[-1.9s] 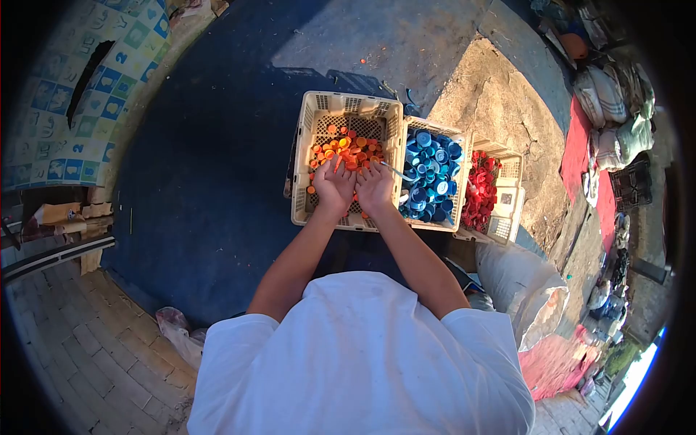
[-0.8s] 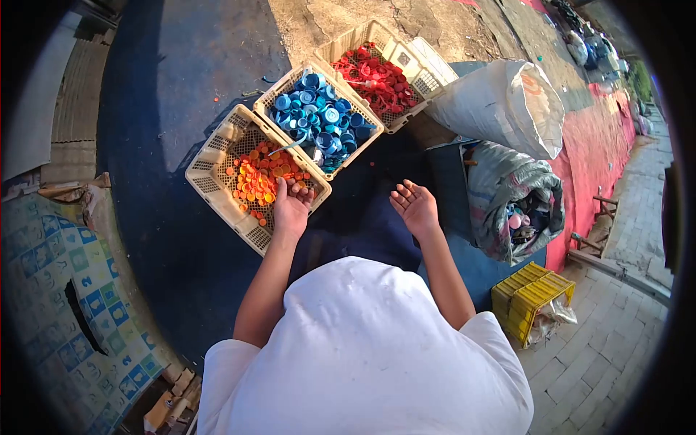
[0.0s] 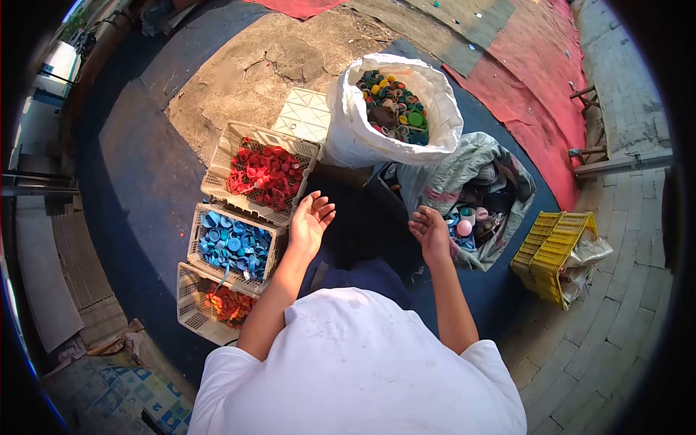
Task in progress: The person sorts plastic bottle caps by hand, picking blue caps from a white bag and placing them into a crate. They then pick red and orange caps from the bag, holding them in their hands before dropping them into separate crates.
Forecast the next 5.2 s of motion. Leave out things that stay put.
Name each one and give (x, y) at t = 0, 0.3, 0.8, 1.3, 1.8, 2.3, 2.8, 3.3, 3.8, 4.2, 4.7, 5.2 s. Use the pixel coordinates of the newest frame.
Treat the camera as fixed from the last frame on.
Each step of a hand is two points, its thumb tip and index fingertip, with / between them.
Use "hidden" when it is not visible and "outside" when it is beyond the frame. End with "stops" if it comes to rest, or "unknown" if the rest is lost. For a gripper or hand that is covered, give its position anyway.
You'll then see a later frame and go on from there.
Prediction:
white woven sack of mixed caps: (391, 111) (391, 111) (391, 111) (393, 122) (394, 114) (392, 110) (391, 97) (392, 93) (396, 99) stops
handful of orange bottle caps: hidden hidden hidden hidden hidden hidden hidden hidden (418, 101) (415, 92) (403, 98) (401, 99)
left hand: (308, 196)/(318, 193) (328, 145)/(336, 142) (382, 89)/(385, 80) (361, 101)/(376, 84) (373, 125)/(383, 113) (370, 130)/(377, 131) (372, 110)/(374, 108) (377, 109)/(379, 106) (400, 88)/(401, 94) (413, 88)/(414, 90) (404, 96)/(404, 95) (401, 98)/(400, 96)
right hand: (430, 210)/(420, 208) (436, 186)/(433, 182) (413, 112)/(414, 108) (423, 144)/(418, 111) (415, 137)/(411, 133) (409, 137)/(405, 134) (409, 139)/(403, 138) (408, 127)/(411, 128) (420, 102)/(420, 104) (416, 95)/(417, 97) (420, 94)/(418, 96) (420, 104)/(416, 106)

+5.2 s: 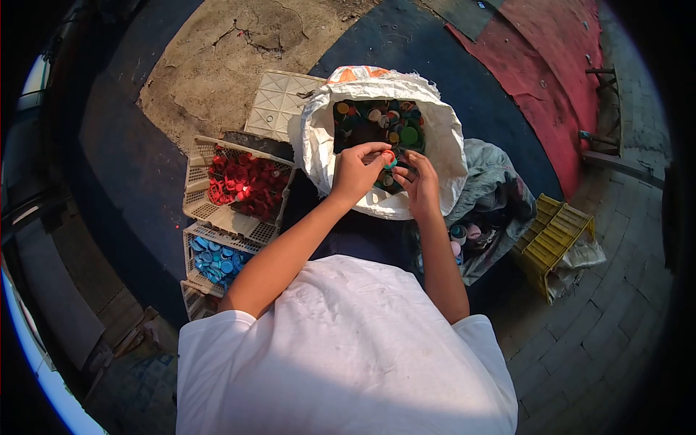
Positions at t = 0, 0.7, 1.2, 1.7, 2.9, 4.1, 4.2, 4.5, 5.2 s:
handful of orange bottle caps: (387, 157) (353, 144) (350, 158) (345, 158) hidden hidden (385, 180) (386, 174) (359, 176)
orange plastic cap ring: hidden hidden hidden hidden (401, 166) (410, 169) (405, 171) (378, 179) (350, 180)
left hand: (388, 157)/(388, 148) (343, 144)/(355, 129) (344, 138)/(354, 137) (337, 138)/(347, 137) (398, 160)/(403, 161) (394, 160)/(397, 167) (389, 155)/(399, 163) (372, 152)/(395, 155) (343, 162)/(362, 156)
right hand: (414, 156)/(408, 153) (377, 155)/(377, 148) (382, 190)/(379, 181) (376, 176)/(380, 174) (404, 166)/(401, 169) (418, 168)/(414, 169) (414, 170)/(411, 169) (393, 191)/(389, 182) (354, 113)/(356, 105)

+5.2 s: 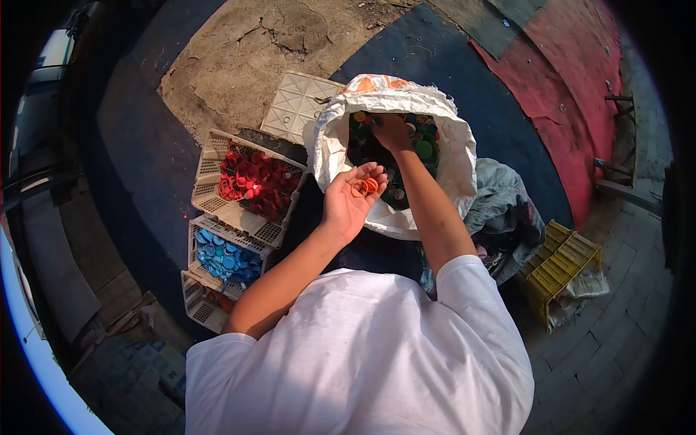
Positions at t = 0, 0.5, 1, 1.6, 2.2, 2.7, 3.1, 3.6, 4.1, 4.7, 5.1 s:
right hand: (370, 122)/(372, 114) (368, 112)/(371, 99) (364, 120)/(372, 99) (401, 131)/(403, 129) (416, 147)/(419, 134) (408, 129)/(406, 125) (405, 138)/(407, 137) (372, 207)/(377, 197) (421, 143)/(427, 140) (433, 136)/(436, 136) (434, 135)/(438, 134)

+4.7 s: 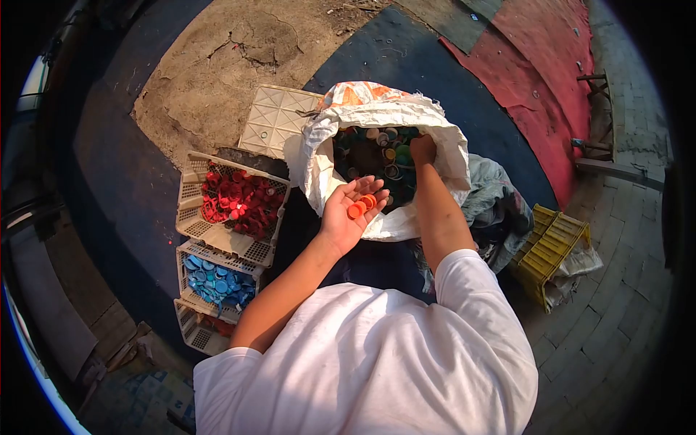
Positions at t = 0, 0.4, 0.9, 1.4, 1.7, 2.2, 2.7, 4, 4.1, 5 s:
handful of orange bottle caps: (361, 206) (360, 207) (354, 203) (356, 200) (355, 198) (354, 202) (354, 204) (374, 200) (372, 200) (366, 187)
small bunch of red-orange caps: hidden hidden hidden (405, 142) (407, 149) (403, 167) (399, 169) (411, 185) (409, 184) (398, 180)
left hand: (353, 183)/(370, 179) (352, 185)/(369, 182) (346, 181)/(363, 177) (348, 177)/(365, 174) (346, 176)/(362, 173) (345, 180)/(360, 177) (345, 183)/(360, 179) (388, 172)/(391, 179) (385, 171)/(388, 177) (353, 162)/(374, 158)
right hand: (416, 139)/(418, 138) (416, 137)/(420, 137) (410, 132)/(416, 121) (398, 144)/(404, 138) (390, 155)/(398, 150) (388, 177)/(398, 167) (384, 182)/(396, 177) (408, 188)/(401, 185) (404, 188)/(399, 185) (385, 184)/(385, 177)

